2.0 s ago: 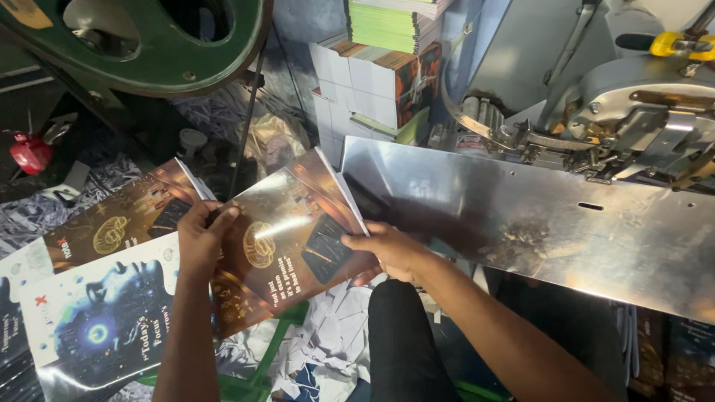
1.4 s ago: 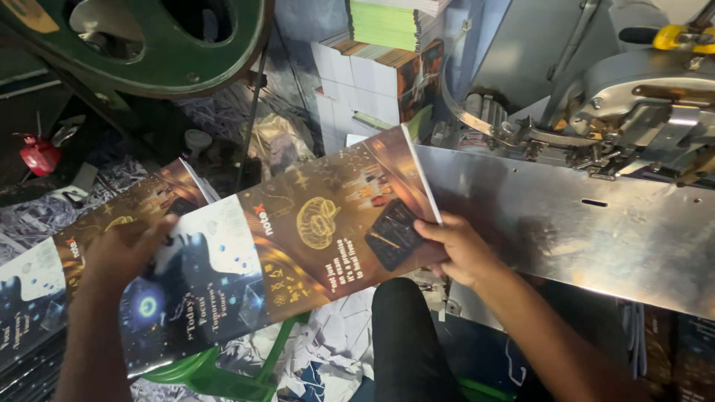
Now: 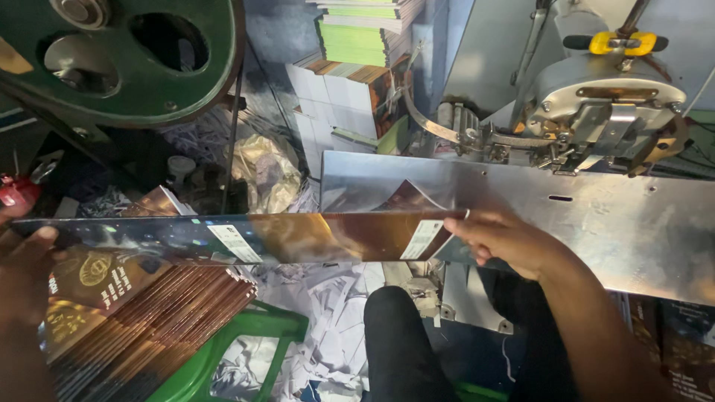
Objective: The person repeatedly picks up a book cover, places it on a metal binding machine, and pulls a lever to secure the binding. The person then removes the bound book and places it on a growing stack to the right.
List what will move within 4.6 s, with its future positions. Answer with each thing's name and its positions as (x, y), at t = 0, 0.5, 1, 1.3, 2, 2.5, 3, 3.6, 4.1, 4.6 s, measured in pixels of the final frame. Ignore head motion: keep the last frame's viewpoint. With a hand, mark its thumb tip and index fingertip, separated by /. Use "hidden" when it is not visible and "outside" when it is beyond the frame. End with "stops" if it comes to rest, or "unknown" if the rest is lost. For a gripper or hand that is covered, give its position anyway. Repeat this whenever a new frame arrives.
long brown and blue glossy booklet: (251, 237) (239, 223) (231, 157) (272, 171) (349, 198) (396, 208) (419, 213) (424, 217) (452, 218) (475, 222)
left hand: (51, 232)/(31, 222) (47, 196)/(28, 184) (52, 132)/(34, 115) (115, 116)/(101, 100) (238, 151)/(239, 138) (279, 160)/(280, 147) (298, 162)/(299, 149) (303, 162)/(304, 149) (326, 169)/(321, 156) (342, 168)/(334, 152)
right hand: (450, 221)/(445, 233) (450, 233)/(435, 242) (415, 196)/(418, 211) (443, 179)/(430, 185) (492, 177)/(498, 200) (549, 182)/(552, 202) (576, 195)/(626, 180) (588, 205)/(599, 175) (624, 208)/(634, 184) (650, 211)/(660, 180)

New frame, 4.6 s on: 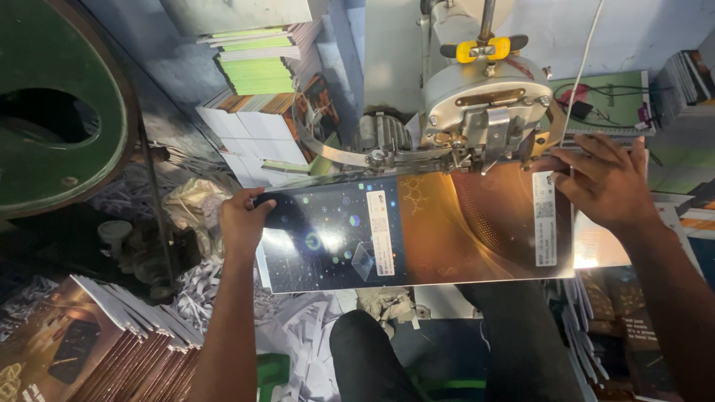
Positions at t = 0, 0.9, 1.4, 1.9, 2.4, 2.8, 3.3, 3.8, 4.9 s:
long brown and blue glossy booklet: (411, 229) (459, 225) (492, 223) (511, 223) (547, 223) (573, 223) (592, 224) (645, 219) outside
left hand: (272, 204)/(260, 189) (317, 200)/(302, 183) (337, 205)/(328, 196) (345, 211)/(349, 198) (379, 214)/(377, 195) (400, 212)/(401, 193) (412, 210)/(415, 191) (442, 218)/(447, 188) (444, 224)/(448, 200)
right hand: (559, 183)/(561, 152) (527, 185)/(534, 160) (501, 194)/(501, 165) (511, 191)/(511, 161) (492, 195)/(499, 159) (516, 192)/(525, 165) (498, 200)/(498, 161) (514, 199)/(522, 168) (676, 191)/(666, 149)

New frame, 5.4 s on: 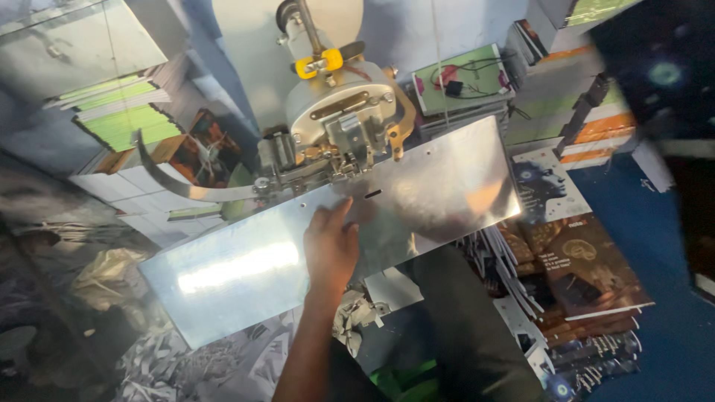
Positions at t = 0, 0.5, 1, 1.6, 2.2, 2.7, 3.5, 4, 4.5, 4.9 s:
long brown and blue glossy booklet: (677, 128) (645, 147) (444, 285) stops
left hand: (353, 227)/(349, 200) (353, 229)/(346, 201) (352, 231)/(346, 201) (339, 228)/(335, 217) (274, 264)/(264, 250) (193, 328)/(176, 321) outside outside outside outside/(137, 398)
right hand: (622, 163)/(631, 131) (560, 209)/(579, 175) (552, 190)/(567, 155) (460, 168)/(452, 144) (293, 236)/(266, 220) (252, 241)/(231, 211) (244, 246)/(224, 219) (226, 297)/(208, 282) (126, 380)/(132, 380) (182, 342)/(170, 321)

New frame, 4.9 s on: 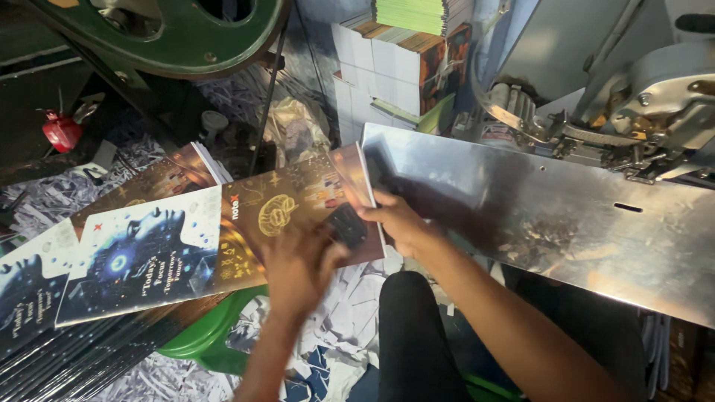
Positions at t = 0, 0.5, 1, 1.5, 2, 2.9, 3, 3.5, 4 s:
long brown and blue glossy booklet: (221, 240) (253, 228) (253, 230) (278, 229) (316, 222) (320, 213) (325, 210) (301, 199) (270, 185)
left hand: (340, 252)/(327, 229) (289, 175)/(283, 166) (278, 175)/(268, 167) (279, 176)/(261, 178) (194, 179)/(182, 186) (112, 183)/(96, 169) (117, 175)/(104, 159) (86, 151)/(80, 140) (97, 147)/(88, 141)
right hand: (360, 214)/(356, 191) (397, 205)/(388, 185) (399, 209)/(397, 179) (428, 225)/(414, 211) (485, 224)/(472, 223) (542, 189)/(481, 222) (582, 191)/(490, 226) (528, 246)/(512, 239) (500, 226)/(486, 216)

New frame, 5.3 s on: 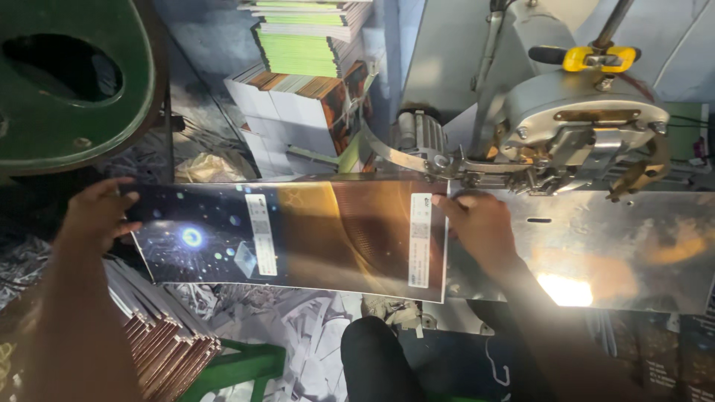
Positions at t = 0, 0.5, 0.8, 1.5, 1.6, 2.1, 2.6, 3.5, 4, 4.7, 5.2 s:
long brown and blue glossy booklet: (285, 239) (326, 242) (352, 239) (396, 239) (396, 240) (399, 242) (440, 241) (483, 240) (498, 242) (546, 248) (564, 250)
left hand: (132, 198)/(132, 181) (189, 194)/(188, 178) (217, 192)/(217, 177) (256, 192)/(255, 175) (256, 191)/(255, 174) (260, 193)/(251, 177) (295, 194)/(285, 181) (330, 197)/(321, 183) (341, 198)/(331, 182) (368, 209)/(366, 191) (382, 217)/(388, 201)
right hand: (438, 202)/(449, 222) (479, 208)/(488, 219) (512, 206)/(516, 214) (560, 212)/(564, 176) (560, 216)/(565, 179) (566, 218)/(570, 183) (614, 219)/(619, 187) (661, 215)/(672, 189) (675, 209)/(692, 186) (563, 218)/(576, 187) (575, 216)/(590, 191)

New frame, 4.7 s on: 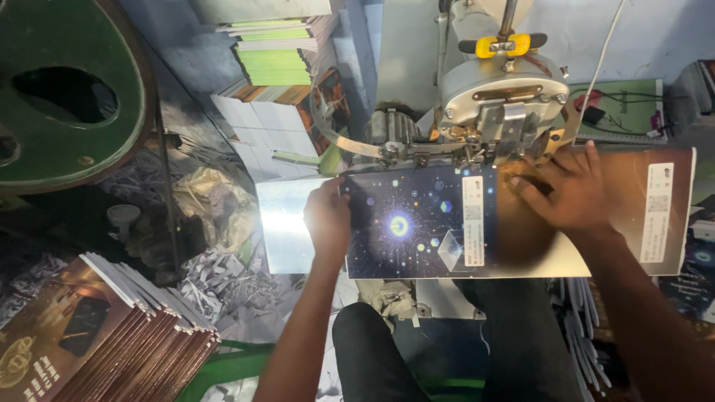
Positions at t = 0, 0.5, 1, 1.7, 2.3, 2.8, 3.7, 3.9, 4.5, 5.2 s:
long brown and blue glossy booklet: (503, 219) (519, 219) (557, 215) (574, 219) (619, 219) (644, 220) (714, 259) outside outside outside
left hand: (341, 196)/(338, 181) (354, 203)/(358, 188) (391, 205)/(396, 184) (405, 206)/(409, 185) (445, 211)/(449, 182) (464, 213)/(466, 179) (465, 229)/(465, 191) (467, 234)/(466, 192) (469, 232)/(469, 194) (473, 235)/(472, 195)
right hand: (517, 190)/(527, 161) (529, 188)/(542, 163) (509, 191)/(520, 155) (524, 193)/(534, 162) (510, 196)/(520, 157) (528, 198)/(539, 161) outside (693, 304)/(707, 269) (649, 329)/(656, 298) (685, 296)/(693, 265)

